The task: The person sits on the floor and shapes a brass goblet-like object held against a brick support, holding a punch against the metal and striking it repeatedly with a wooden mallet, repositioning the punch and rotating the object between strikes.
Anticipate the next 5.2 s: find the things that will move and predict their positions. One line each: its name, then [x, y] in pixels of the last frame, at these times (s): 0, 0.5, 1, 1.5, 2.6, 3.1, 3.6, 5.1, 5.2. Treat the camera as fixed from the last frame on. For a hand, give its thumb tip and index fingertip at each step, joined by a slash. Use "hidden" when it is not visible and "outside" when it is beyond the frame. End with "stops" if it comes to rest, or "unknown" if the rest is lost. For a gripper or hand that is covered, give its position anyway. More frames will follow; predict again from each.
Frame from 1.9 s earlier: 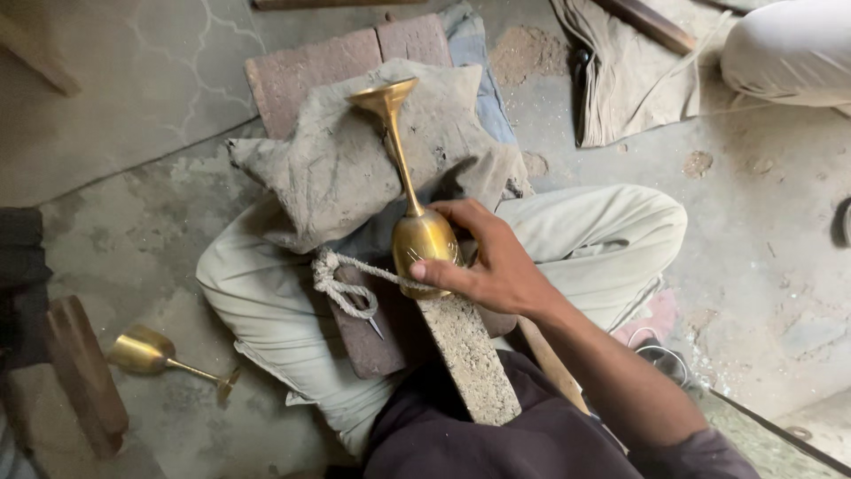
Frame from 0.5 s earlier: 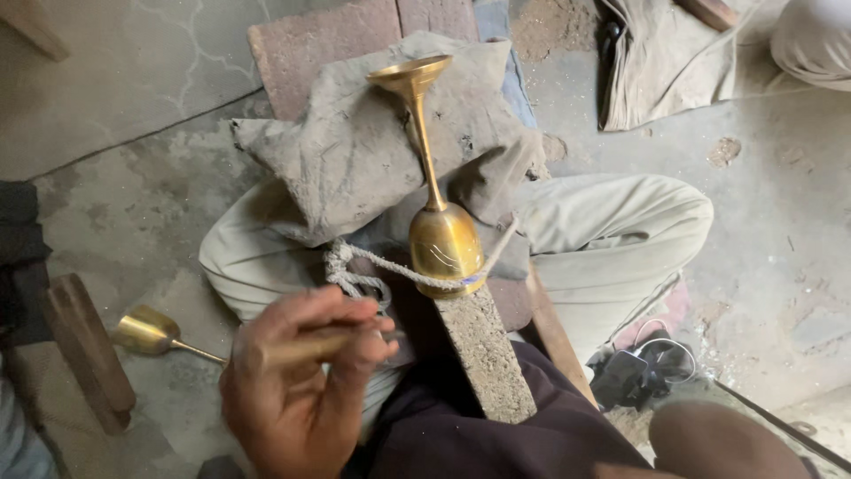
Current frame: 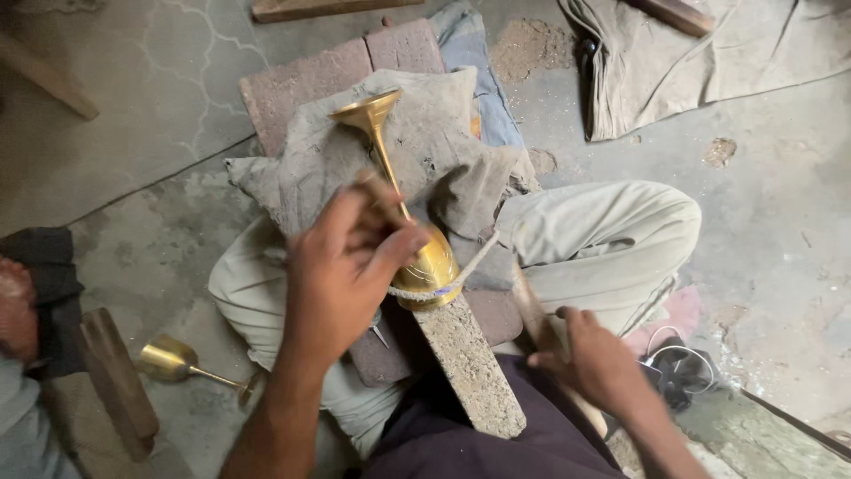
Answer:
small metal punch: [387, 202] [469, 200] [462, 200] [469, 226] [435, 199] [406, 207] [425, 181] [466, 181] [459, 180]
wooden mallet stick: [555, 349] [653, 233] [597, 185] [617, 193] [649, 215] [850, 167] outside [606, 95] [635, 49]
left hand: [415, 238]/[398, 208] [467, 236]/[468, 189] [459, 235]/[457, 186] [448, 252]/[461, 205] [466, 222]/[442, 189] [433, 224]/[412, 196] [455, 206]/[430, 178] [471, 206]/[452, 172] [469, 208]/[447, 171]
right hand: [530, 351]/[558, 313] [618, 285]/[643, 237] [622, 211]/[618, 164] [637, 215]/[640, 171] [636, 230]/[638, 194] [830, 123]/[813, 125] [818, 169]/[809, 149] [635, 132]/[615, 77] [625, 141]/[623, 63]

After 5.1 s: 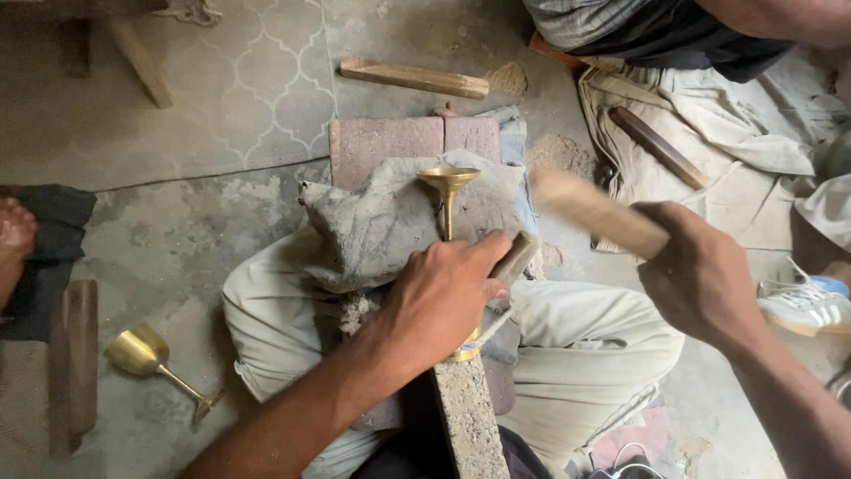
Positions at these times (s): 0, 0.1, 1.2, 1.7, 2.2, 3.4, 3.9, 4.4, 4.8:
small metal punch: [505, 265] [501, 262] [509, 279] [484, 263] [490, 270] [445, 270] [476, 271] [459, 289] [455, 286]
wooden mallet stick: [625, 226] [655, 200] [670, 240] [671, 243] [655, 221] [671, 246] [676, 173] [613, 223] [625, 194]
left hand: [505, 286]/[496, 254] [504, 288]/[493, 252] [504, 298]/[505, 270] [498, 292]/[478, 259] [497, 299]/[488, 263] [476, 291]/[458, 266] [487, 296]/[470, 263] [477, 300]/[458, 263] [478, 297]/[454, 279]
right hand: [645, 262]/[636, 215] [637, 267]/[645, 207] [650, 287]/[661, 248] [688, 279]/[697, 232] [665, 250]/[661, 213] [710, 256]/[697, 211] [683, 240]/[676, 194] [653, 207]/[628, 166] [678, 210]/[644, 171]

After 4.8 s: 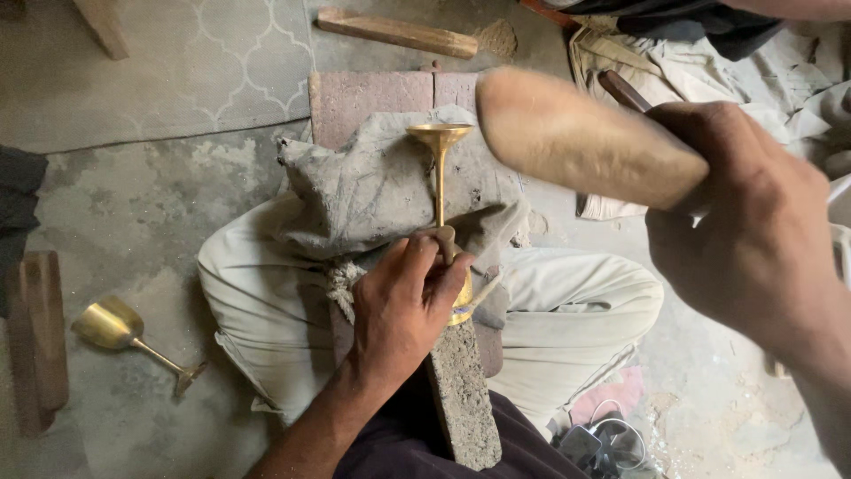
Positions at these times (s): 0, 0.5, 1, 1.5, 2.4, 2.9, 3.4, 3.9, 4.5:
small metal punch: [448, 250] [490, 244] [495, 254] [464, 239] [447, 246] [428, 264] [392, 233] [511, 245] [517, 282]
wooden mallet stick: [625, 153] [660, 173] [643, 235] [666, 222] [604, 148] [546, 181] [649, 288] [641, 315] [629, 336]
left hand: [471, 261]/[447, 243] [492, 272]/[491, 236] [478, 272]/[496, 245] [481, 268]/[467, 231] [466, 270]/[448, 237] [452, 275]/[433, 267] [426, 244]/[412, 238] [503, 277]/[508, 232] [492, 276]/[534, 275]
right hand: [678, 170]/[646, 129] [674, 222]/[664, 180] [662, 241]/[673, 208] [698, 237]/[695, 211] [661, 163]/[632, 137] [619, 178]/[578, 140] [699, 291]/[686, 248] [604, 356]/[628, 334] [593, 354]/[628, 330]

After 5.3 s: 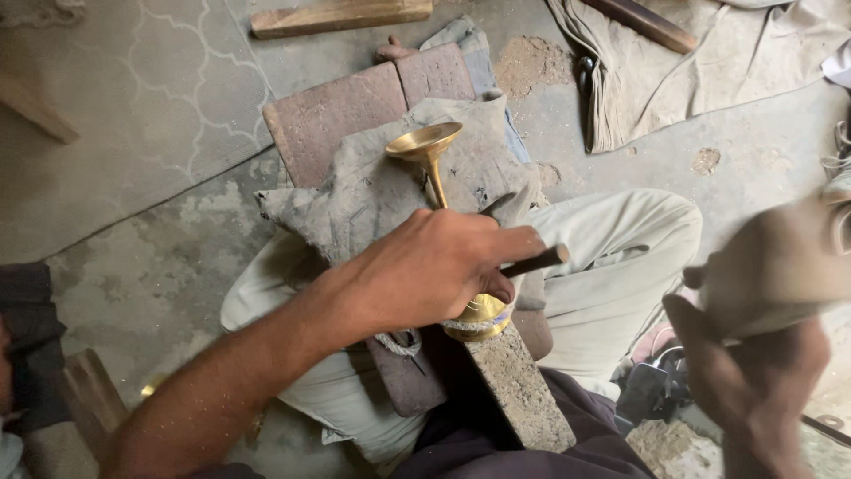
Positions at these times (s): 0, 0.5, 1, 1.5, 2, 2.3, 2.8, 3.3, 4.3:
small metal punch: [525, 265] [501, 258] [503, 279] [524, 266] [548, 300] [542, 326] [420, 246] [487, 221] [496, 227]
wooden mallet stick: [778, 273] [680, 218] [669, 265] [792, 208] [670, 302] [659, 354] [689, 289] [621, 190] [567, 146]
left hand: [485, 262]/[538, 250] [502, 289]/[510, 241] [499, 298]/[512, 260] [521, 293]/[529, 252] [505, 307]/[543, 288] [500, 311]/[543, 305] [454, 264]/[442, 213] [513, 238]/[487, 201] [519, 245]/[501, 213]
right hand: [682, 293]/[731, 266] [703, 253]/[724, 204] [718, 280]/[725, 244] [710, 276]/[734, 248] [664, 307]/[694, 285] [652, 321]/[682, 303] [648, 323]/[673, 298] [624, 265]/[640, 224] [616, 155]/[597, 135]

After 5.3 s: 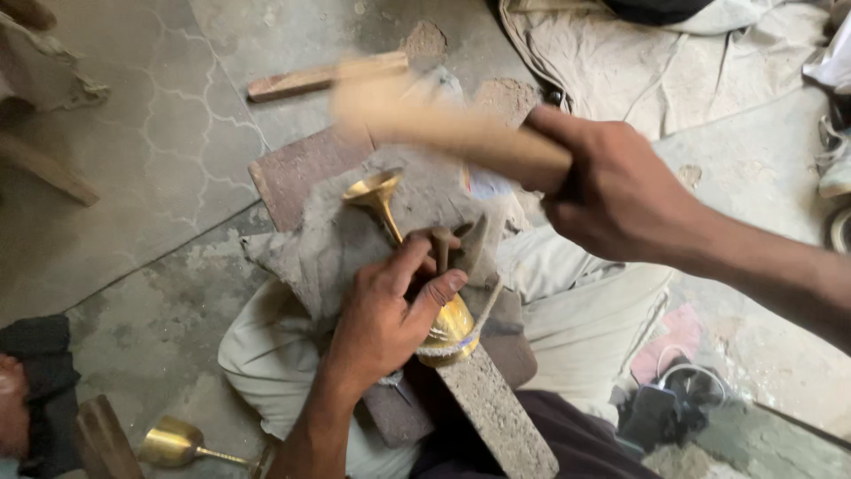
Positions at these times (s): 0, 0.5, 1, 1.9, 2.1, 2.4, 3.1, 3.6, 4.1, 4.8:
small metal punch: [441, 258] [438, 260] [441, 269] [444, 286] [443, 287] [441, 289] [440, 291] [439, 287] [439, 290] [414, 285]
wooden mallet stick: [485, 140] [481, 134] [518, 202] [517, 211] [518, 235] [514, 217] [515, 222] [520, 161] [537, 236] [591, 209]
left hand: [460, 278]/[448, 248] [459, 281]/[449, 252] [459, 292]/[450, 268] [463, 316]/[457, 280] [460, 314]/[457, 278] [458, 315]/[455, 280] [455, 317]/[455, 278] [452, 318]/[452, 275] [452, 314]/[457, 272] [441, 304]/[428, 271]
right hand: [547, 178]/[525, 160] [540, 206]/[524, 169] [570, 198]/[544, 192] [549, 221]/[540, 189] [546, 225]/[528, 191] [547, 219]/[536, 189] [548, 226]/[534, 198] [558, 232]/[542, 193] [573, 245]/[562, 206] [614, 272]/[635, 195]

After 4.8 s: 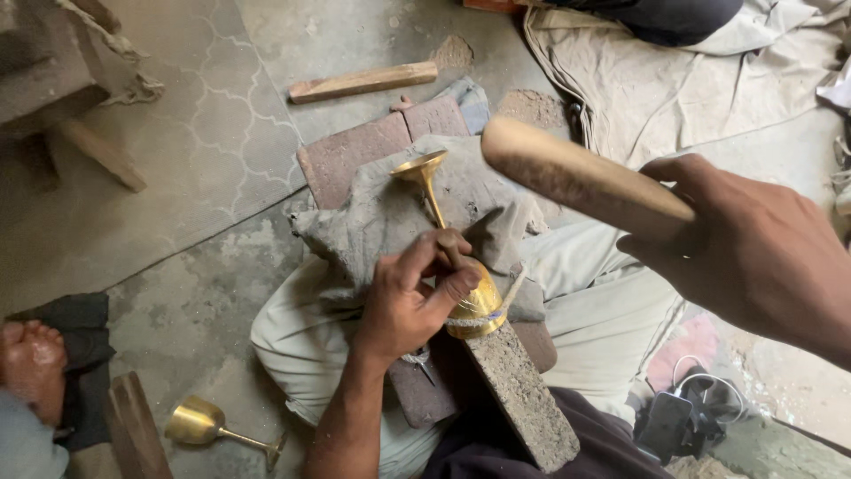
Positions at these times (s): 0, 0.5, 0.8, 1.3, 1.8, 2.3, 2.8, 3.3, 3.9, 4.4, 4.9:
small metal punch: [453, 257] [463, 269] [466, 266] [468, 269] [468, 272] [466, 272] [463, 273] [460, 278] [468, 271] [457, 260] [455, 260]
wooden mallet stick: [618, 196] [635, 196] [628, 120] [647, 186] [625, 180] [629, 199] [617, 204] [614, 216] [628, 190] [649, 50] [579, 108]
left hand: [478, 274]/[466, 246] [484, 282]/[471, 258] [487, 283]/[475, 259] [490, 286]/[479, 260] [488, 287]/[478, 260] [485, 287]/[475, 260] [484, 291]/[474, 268] [481, 292]/[471, 271] [478, 287]/[475, 260] [478, 281]/[465, 245] [474, 280]/[461, 242]
right hand: [640, 252]/[660, 183] [680, 203]/[632, 156] [672, 189]/[626, 135] [676, 184]/[621, 148] [689, 173]/[621, 130] [678, 197]/[610, 144] [671, 202]/[620, 149] [658, 194]/[612, 160] [661, 170]/[620, 159] [622, 157]/[622, 74] [601, 126]/[580, 90]

